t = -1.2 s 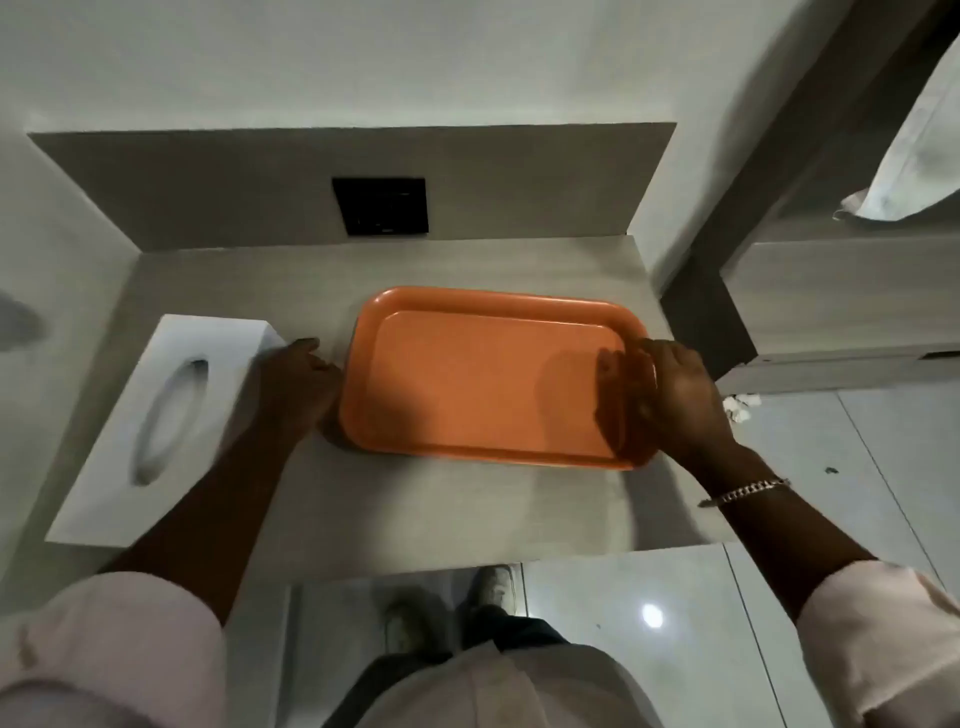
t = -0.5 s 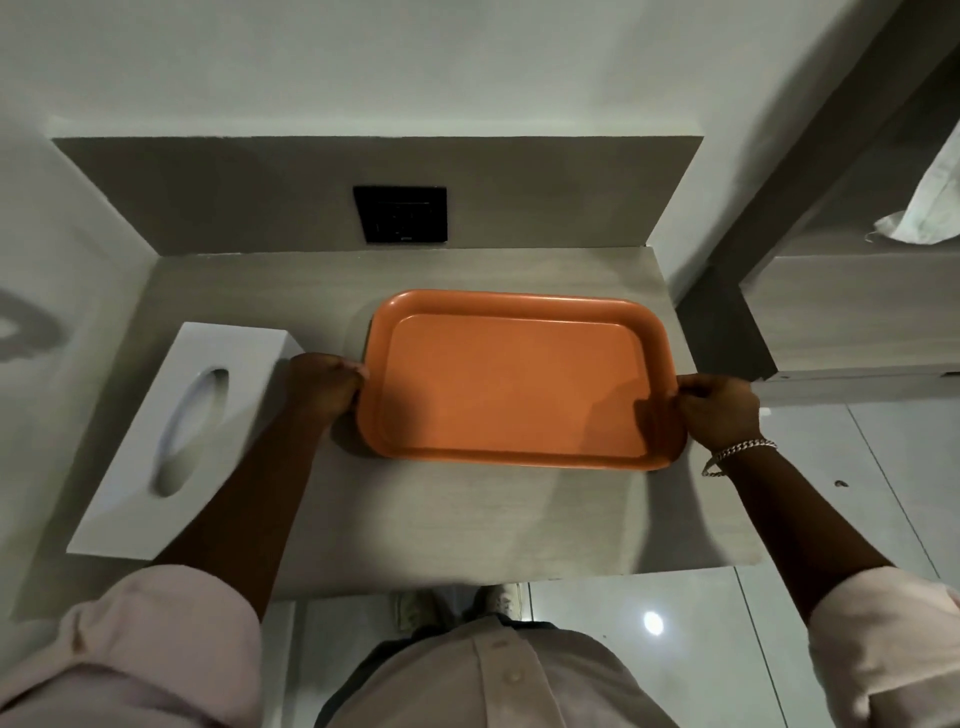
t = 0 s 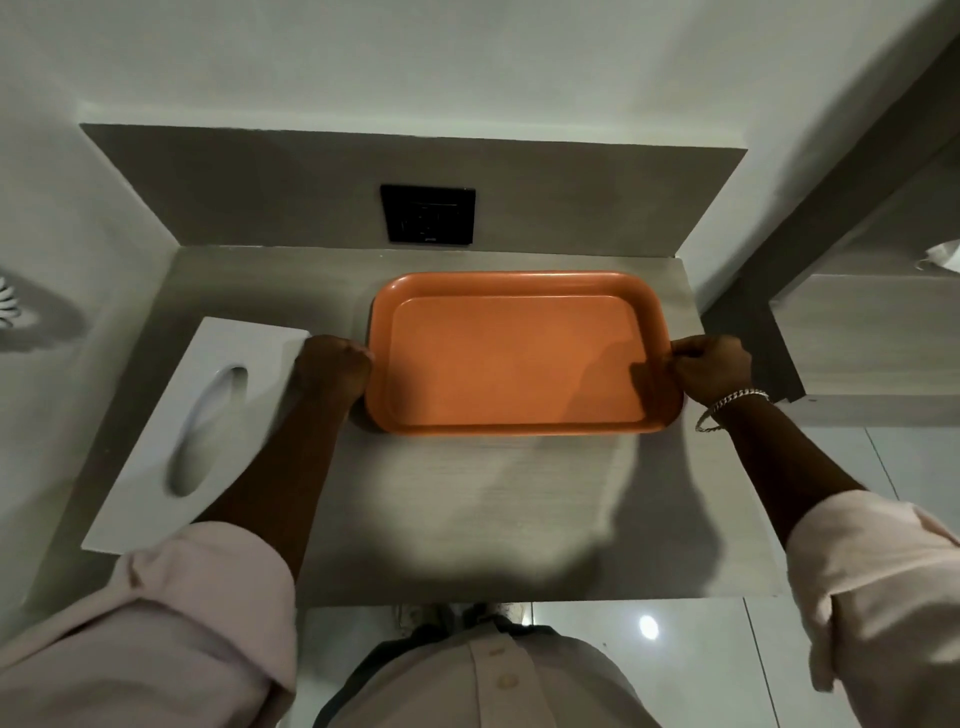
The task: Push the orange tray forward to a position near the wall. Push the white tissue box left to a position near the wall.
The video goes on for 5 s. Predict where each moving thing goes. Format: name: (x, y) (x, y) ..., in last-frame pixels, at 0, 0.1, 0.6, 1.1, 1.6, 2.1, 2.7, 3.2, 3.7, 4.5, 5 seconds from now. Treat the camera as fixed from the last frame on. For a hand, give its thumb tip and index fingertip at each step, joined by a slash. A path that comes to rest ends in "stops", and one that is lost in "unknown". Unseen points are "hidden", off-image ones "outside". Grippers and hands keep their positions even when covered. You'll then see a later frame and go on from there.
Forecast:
orange plastic tray: (522, 354) (520, 353) (516, 352) (518, 352) (516, 320) stops
white tissue box: (206, 432) (206, 432) (206, 432) (206, 432) (206, 432) (206, 432) (206, 432) (205, 428) (173, 377) (144, 374) (147, 352)
left hand: (365, 353)/(358, 361) (364, 350)/(358, 358) (402, 362)/(381, 335) (488, 489)/(469, 418) (491, 454)/(469, 384) (478, 436)/(464, 373) (279, 451)/(201, 400) (276, 436)/(177, 385) (236, 383)/(140, 337) (194, 477)/(123, 440) (212, 455)/(138, 412)
right hand: (673, 361)/(668, 350) (669, 361)/(664, 351) (638, 359)/(657, 342) (521, 479)/(540, 420) (513, 446)/(538, 384) (505, 432)/(531, 371) (343, 496)/(338, 429) (329, 508)/(331, 440) (332, 509)/(332, 441) (256, 450)/(193, 382) (283, 413)/(195, 360)

